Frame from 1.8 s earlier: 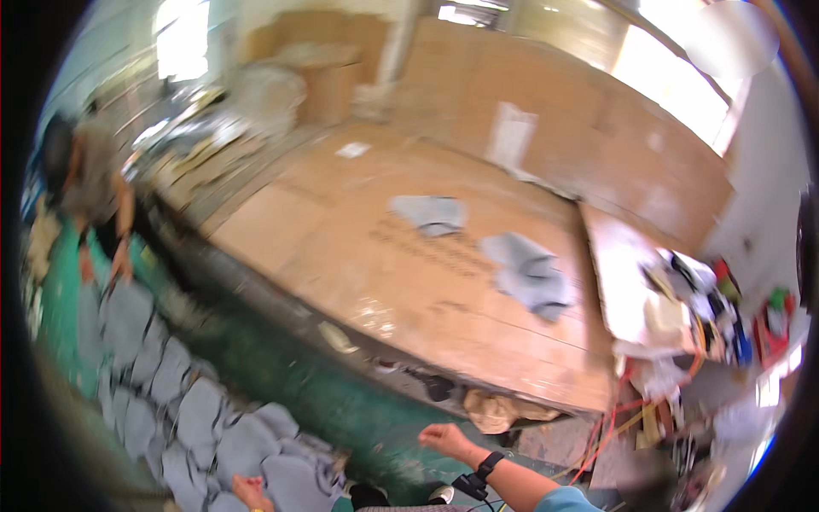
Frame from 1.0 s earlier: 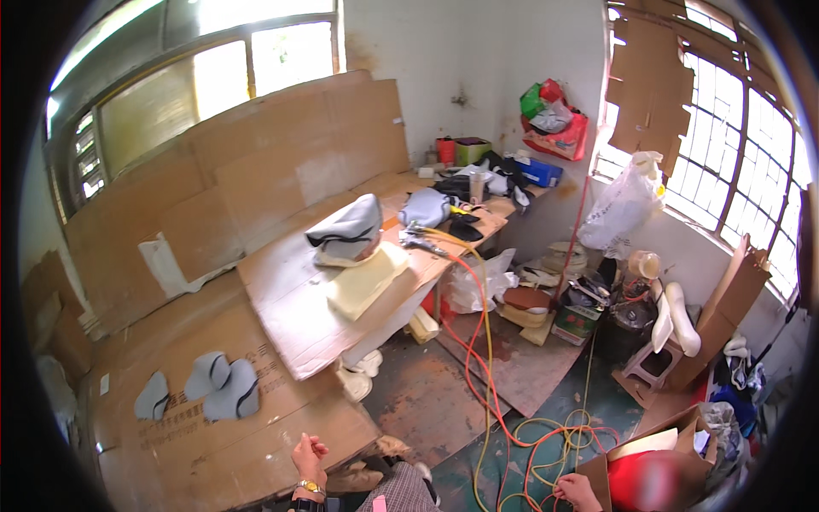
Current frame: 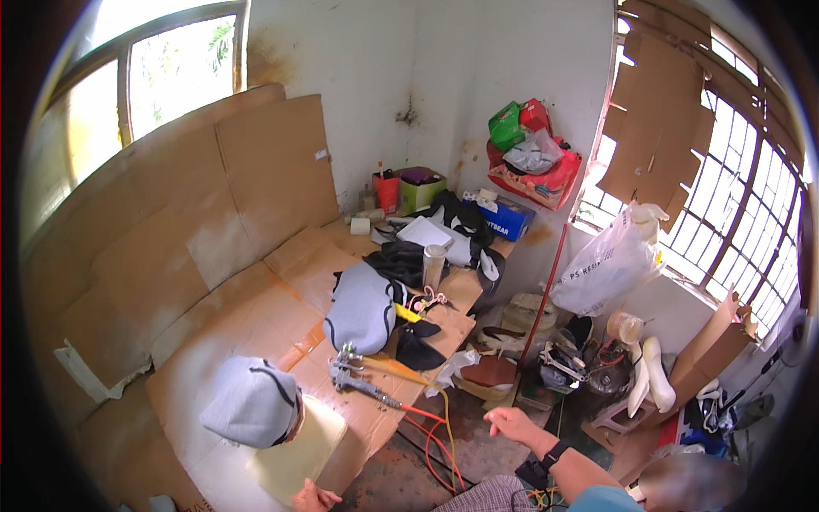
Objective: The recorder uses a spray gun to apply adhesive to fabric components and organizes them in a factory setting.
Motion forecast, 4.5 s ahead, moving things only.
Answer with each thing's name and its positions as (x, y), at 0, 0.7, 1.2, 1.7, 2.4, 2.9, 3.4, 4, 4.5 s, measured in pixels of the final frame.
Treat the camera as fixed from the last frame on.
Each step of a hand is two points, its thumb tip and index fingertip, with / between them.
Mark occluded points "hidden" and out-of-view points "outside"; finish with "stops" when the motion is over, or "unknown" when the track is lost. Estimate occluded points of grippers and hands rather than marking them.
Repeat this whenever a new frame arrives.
left hand: (312, 482)/(333, 494) (445, 182)/(446, 184) (486, 210)/(475, 201) (491, 204)/(496, 192) (492, 197)/(496, 188) stops
right hand: (492, 415)/(487, 420) (528, 235)/(524, 237) (524, 230)/(521, 230) (524, 220)/(522, 217) (507, 221)/(507, 222) (515, 218)/(514, 218) (491, 209)/(491, 212) (511, 212)/(512, 204) (500, 213)/(499, 205)

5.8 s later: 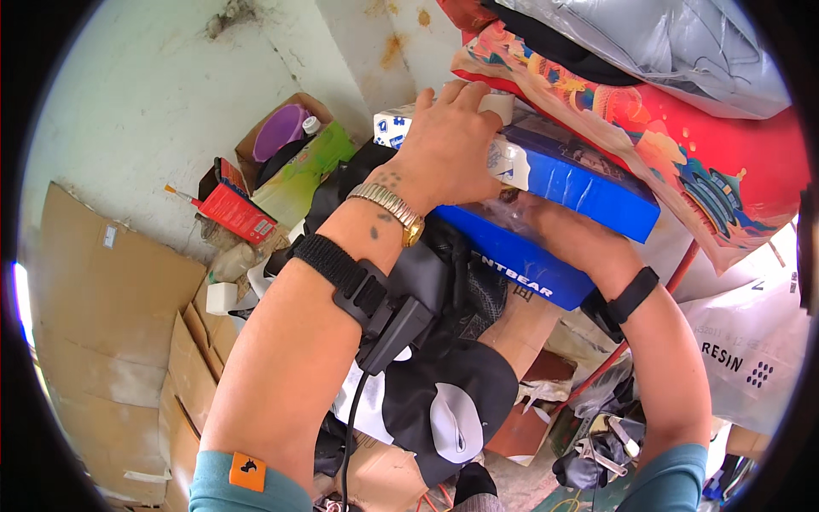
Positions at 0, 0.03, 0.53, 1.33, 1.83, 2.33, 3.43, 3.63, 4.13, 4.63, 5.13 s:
blue shoebox with lid: (550, 186) (551, 184) (552, 182) (549, 190) (557, 189) (551, 188) (550, 213) (525, 207) stops
red and clear snack packet: hidden hidden hidden (523, 225) (532, 251) (489, 385) (586, 341) (532, 394) outside outside outside
roll of masking tape: (496, 108) (496, 107) (498, 107) (493, 109) (496, 105) (481, 103) (474, 152) stops
left hand: (490, 174)/(492, 127) (489, 174)/(492, 127) (492, 171)/(493, 129) (480, 177)/(489, 132) (484, 179)/(495, 134) (476, 183)/(483, 138) (476, 260)/(485, 204) (470, 314)/(463, 270) outside outside outside
right hand: (543, 202)/(539, 191) (540, 207)/(535, 196) (477, 216)/(467, 203) (528, 238)/(523, 221) (536, 261)/(537, 248) (499, 324)/(491, 304) (620, 339)/(607, 335) (608, 367)/(583, 369) (306, 505)/(285, 483) outside outside

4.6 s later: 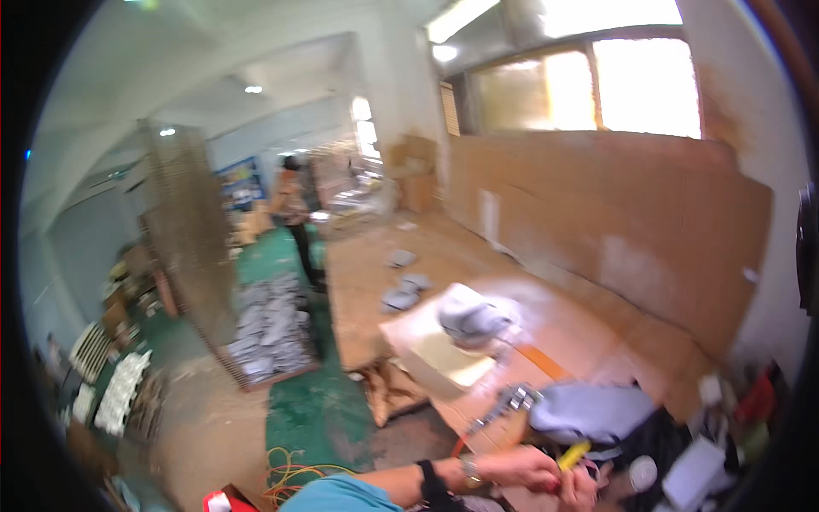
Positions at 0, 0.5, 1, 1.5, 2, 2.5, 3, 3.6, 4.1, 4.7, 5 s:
red and clear snack packet: (558, 483) (508, 485) (499, 438) (540, 446) (533, 458) (535, 469) stops
yellow utility knife: (572, 454) (572, 454) (576, 435) (550, 481) (545, 491) (569, 479) (565, 471) (571, 473) (565, 472) (564, 476) (568, 484)
left hand: (546, 483)/(548, 484) (503, 485)/(505, 484) (498, 427)/(503, 435) (536, 434)/(536, 439) (530, 448)/(529, 453) (536, 459)/(535, 463) (534, 462)/(531, 465) (537, 468)/(533, 471) stops
right hand: (559, 473)/(556, 473) (545, 471)/(540, 474) (568, 455)/(573, 442) (535, 488)/(540, 467) outside/(535, 492) (549, 507)/(576, 476) (549, 498)/(570, 482) (555, 497)/(573, 486) (553, 503)/(570, 487) (554, 505)/(565, 498) (554, 511)/(569, 503)

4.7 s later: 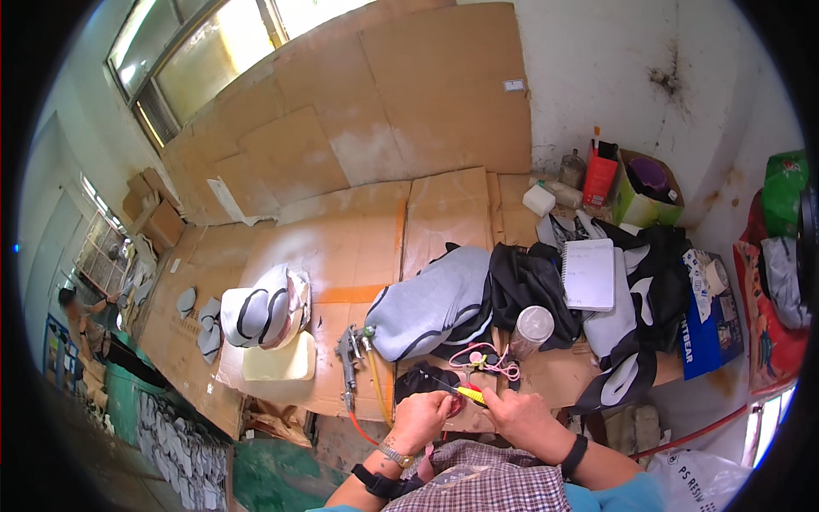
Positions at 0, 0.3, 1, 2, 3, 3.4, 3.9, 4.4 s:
red and clear snack packet: (454, 403) (448, 398) (452, 395) (470, 413) (489, 422) (489, 421) (483, 407) (485, 430)
yellow utility knife: (470, 394) (482, 399) (572, 377) (586, 390) hidden hidden hidden hidden
red wrapper strip: hidden hidden hidden hidden hidden hidden (528, 402) (568, 443)
left hand: (448, 398)/(447, 400) (442, 396)/(440, 398) (440, 396)/(445, 394) (460, 410)/(464, 408) (480, 412)/(474, 416) (485, 416)/(484, 412) (476, 392)/(480, 392) (487, 441)/(498, 425)
right hand: (494, 415)/(496, 401) (500, 420)/(505, 404) (572, 395)/(580, 378) (526, 387)/(530, 372) (547, 401)/(554, 389) (487, 406)/(486, 410) (543, 372)/(533, 383) (597, 430)/(585, 437)

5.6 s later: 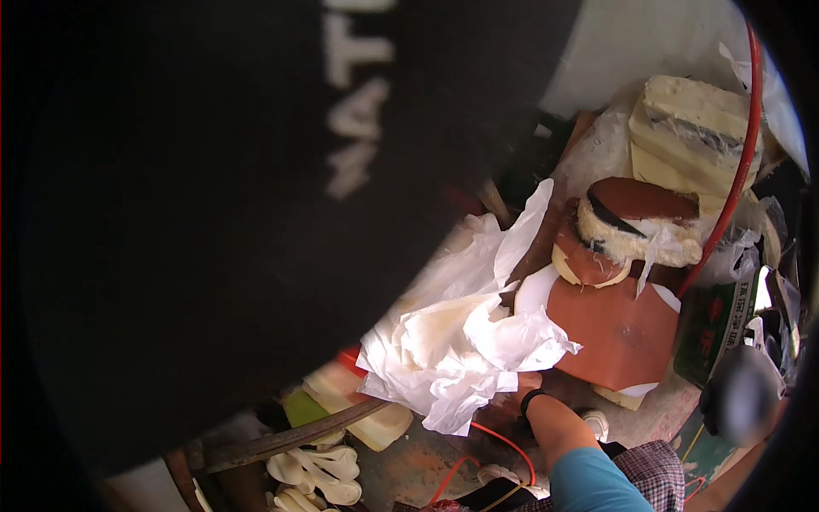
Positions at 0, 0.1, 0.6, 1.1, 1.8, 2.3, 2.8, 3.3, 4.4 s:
red and clear snack packet: outside (456, 505) outside hidden hidden hidden hidden hidden hidden
yellow utility knife: hidden hidden (560, 431) hidden hidden (81, 145) stops
left hand: outside outside/(467, 510) outside unknown
right hand: (511, 384)/(514, 378) (514, 382)/(518, 375) (565, 438)/(572, 427) unknown

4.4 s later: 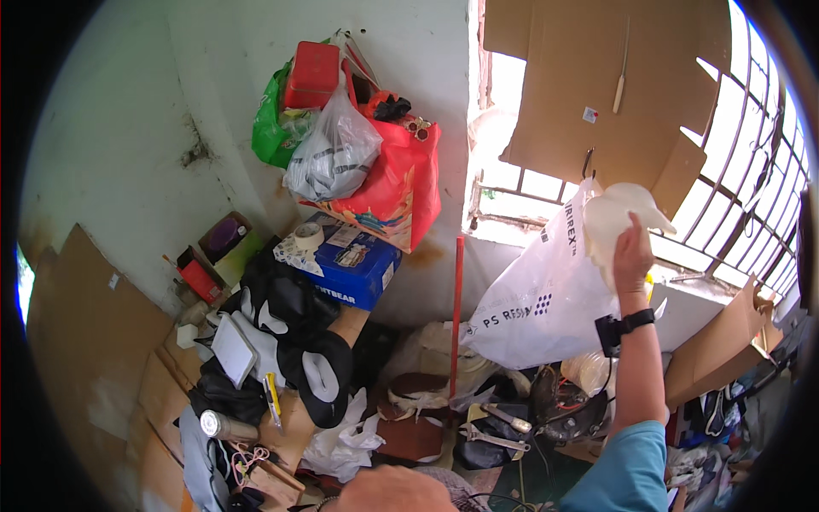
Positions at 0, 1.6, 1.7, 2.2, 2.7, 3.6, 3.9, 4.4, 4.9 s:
red and clear snack packet: hidden (402, 433) (408, 433) (347, 459) (364, 441) (257, 398) (259, 372) (258, 360) (247, 381)
left hand: outside/(449, 508) (416, 444)/(412, 422) (419, 444)/(413, 423) (351, 466)/(345, 449) (371, 448)/(367, 428) (262, 404)/(257, 399) (260, 375)/(259, 373) (258, 361)/(242, 349) (332, 511)/(331, 505)
right hand: (629, 235)/(631, 219) (393, 376)/(415, 384) (396, 382)/(418, 388) (626, 207)/(634, 223) (595, 265)/(593, 254) (592, 279)/(596, 260) (573, 334)/(572, 313) (503, 364)/(506, 348) (331, 473)/(324, 467)

